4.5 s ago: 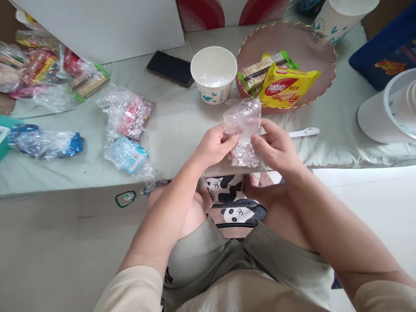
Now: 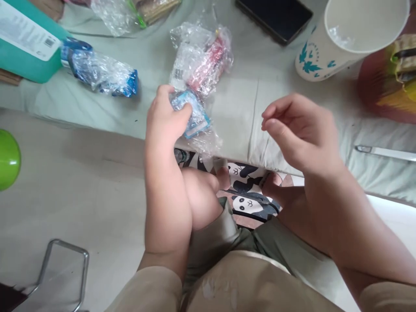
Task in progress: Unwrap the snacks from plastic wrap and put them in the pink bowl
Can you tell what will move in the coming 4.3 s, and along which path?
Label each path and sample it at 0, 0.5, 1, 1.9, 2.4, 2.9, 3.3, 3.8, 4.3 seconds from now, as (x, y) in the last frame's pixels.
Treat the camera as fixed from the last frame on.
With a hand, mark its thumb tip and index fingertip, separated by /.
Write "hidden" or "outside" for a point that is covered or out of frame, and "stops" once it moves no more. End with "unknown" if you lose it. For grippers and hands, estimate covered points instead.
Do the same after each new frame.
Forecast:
clear plastic wrap sheet: (196, 126) (205, 154) (314, 151) (305, 119) (306, 109) (309, 109) (282, 92) (305, 128) (304, 124)
bunch of blue snack packets: (191, 114) (200, 136) (309, 123) (298, 120) (300, 109) (304, 107) (278, 93) (303, 125) (303, 122)
white utility knife: (389, 153) (389, 153) (389, 153) (389, 153) (377, 149) (320, 123) (333, 131) (369, 139) (369, 139)
left hand: (189, 111)/(174, 90) (211, 125)/(189, 100) (336, 111)/(322, 97) (333, 110)/(318, 93) (324, 93)/(309, 91) (324, 88)/(310, 93) (289, 75)/(273, 82) (312, 115)/(310, 108) (291, 92)/(290, 100)
right hand: (261, 122)/(261, 123) (248, 141)/(243, 132) (309, 150)/(308, 145) (384, 133)/(384, 125) (373, 152)/(369, 152) (322, 129)/(319, 147) (332, 138)/(334, 151) (324, 149)/(356, 115) (349, 143)/(336, 147)

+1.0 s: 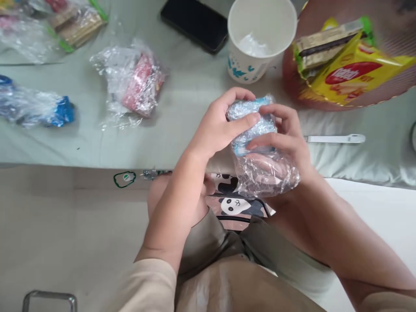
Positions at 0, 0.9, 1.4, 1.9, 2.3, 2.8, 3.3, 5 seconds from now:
clear plastic wrap sheet: (260, 152) (247, 123) (247, 113) (247, 113) (222, 101) (249, 131) (248, 128) (245, 151)
bunch of blue snack packets: (252, 126) (244, 124) (243, 113) (243, 112) (220, 102) (246, 129) (245, 127) (252, 132)
white utility knife: (333, 139) (333, 139) (314, 140) (255, 127) (274, 130) (304, 133) stops
left hand: (260, 116)/(248, 103) (255, 116)/(246, 99) (248, 100)/(241, 98) (243, 97)/(240, 101) (212, 88)/(207, 93) (245, 120)/(243, 114) (222, 102)/(222, 109) (225, 162)/(214, 175)
right hand: (244, 156)/(245, 150) (304, 130)/(302, 122) (308, 145)/(307, 145) (254, 134)/(259, 150) (273, 138)/(279, 148) (261, 151)/(272, 119) (287, 140)/(278, 145) unknown

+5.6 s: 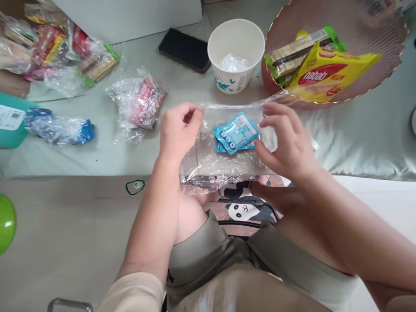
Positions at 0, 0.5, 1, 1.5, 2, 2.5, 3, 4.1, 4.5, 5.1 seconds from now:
clear plastic wrap sheet: (221, 152) (209, 149) (222, 156) (227, 143) (227, 143) (250, 140) (238, 144) (246, 130) (247, 138) (236, 132)
bunch of blue snack packets: (236, 133) (228, 141) (229, 137) (261, 116) outside (367, 7) stops
left hand: (201, 111)/(201, 119) (184, 98)/(185, 116) (218, 129)/(216, 127) (233, 116)/(232, 115) (257, 120)/(257, 112) (257, 120)/(253, 115) (202, 121)/(177, 99) (201, 122)/(198, 120) (187, 118)/(186, 117) (194, 100)/(198, 101)
right hand: (255, 142)/(249, 122) (232, 149)/(221, 130) (230, 148)/(221, 126) (258, 125)/(251, 103) outside (355, 63)/(347, 43) (280, 110)/(275, 110) (287, 118)/(293, 115) (304, 126)/(299, 124) (294, 137)/(295, 116)

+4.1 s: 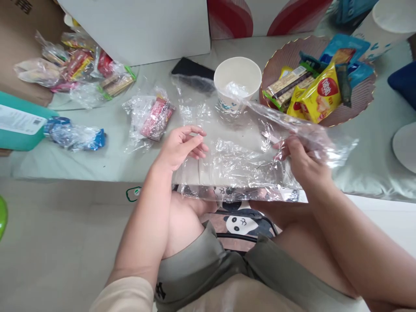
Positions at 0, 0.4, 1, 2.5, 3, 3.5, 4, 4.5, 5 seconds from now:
clear plastic wrap sheet: (246, 147) (246, 154) (236, 147) (233, 149) (237, 171) (250, 147) (252, 131) (247, 153) (242, 157)
left hand: (206, 137)/(203, 135) (193, 133)/(193, 132) (200, 118)/(204, 119) (207, 142)/(214, 114) (211, 140)/(213, 111) (239, 139)/(233, 137) (230, 137)/(229, 136) (223, 137)/(228, 139) (227, 126)/(234, 131)
right hand: (282, 139)/(287, 136) (297, 146)/(292, 145) (288, 155)/(288, 138) unknown

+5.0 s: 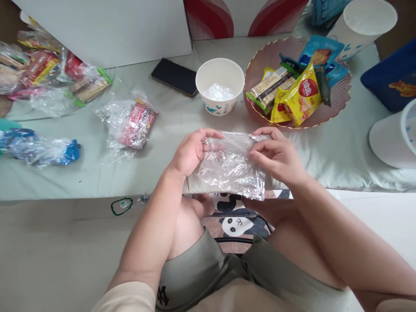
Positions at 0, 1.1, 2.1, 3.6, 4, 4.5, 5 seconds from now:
clear plastic wrap sheet: (231, 163) (233, 157) (232, 162) (212, 63) (217, 87) stops
red snack pack in plastic wrap: (138, 125) (138, 125) (138, 125) (138, 125) (138, 125) (137, 122) (187, 144)
left hand: (213, 132)/(221, 136) (226, 149)/(229, 140) (213, 147)/(219, 132) (163, 108)/(166, 120) (84, 124)/(121, 141) (74, 145)/(116, 146) (107, 130)/(131, 141)
right hand: (250, 154)/(251, 155) (243, 153)/(245, 156) (237, 169)/(238, 173) (227, 83)/(219, 81) (212, 80)/(217, 86) (153, 132)/(130, 94) (192, 152)/(203, 140)

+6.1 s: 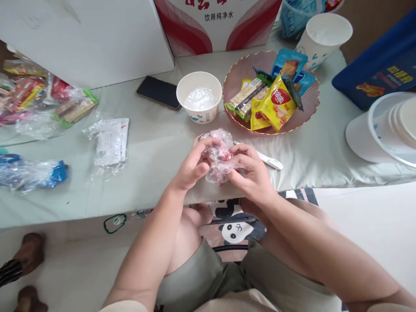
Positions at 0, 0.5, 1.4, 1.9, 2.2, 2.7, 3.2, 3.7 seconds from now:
white utility knife: (265, 159) (252, 152) (231, 163) (235, 160) (223, 160) (220, 160) (219, 162) (222, 155)
red snack pack in plastic wrap: (218, 156) (209, 149) (213, 149) (203, 153) (197, 156) stops
left hand: (211, 172)/(222, 145) (213, 155)/(209, 145) (214, 149)/(208, 148) (195, 147)/(189, 136) (170, 105)/(158, 97) (176, 91)/(148, 73) unknown
right hand: (227, 170)/(225, 172) (245, 155)/(245, 149) (226, 169)/(233, 185) (235, 166)/(228, 169) (220, 166)/(215, 170) (219, 162)/(214, 165) (218, 166)/(215, 168) (222, 158)/(215, 159)

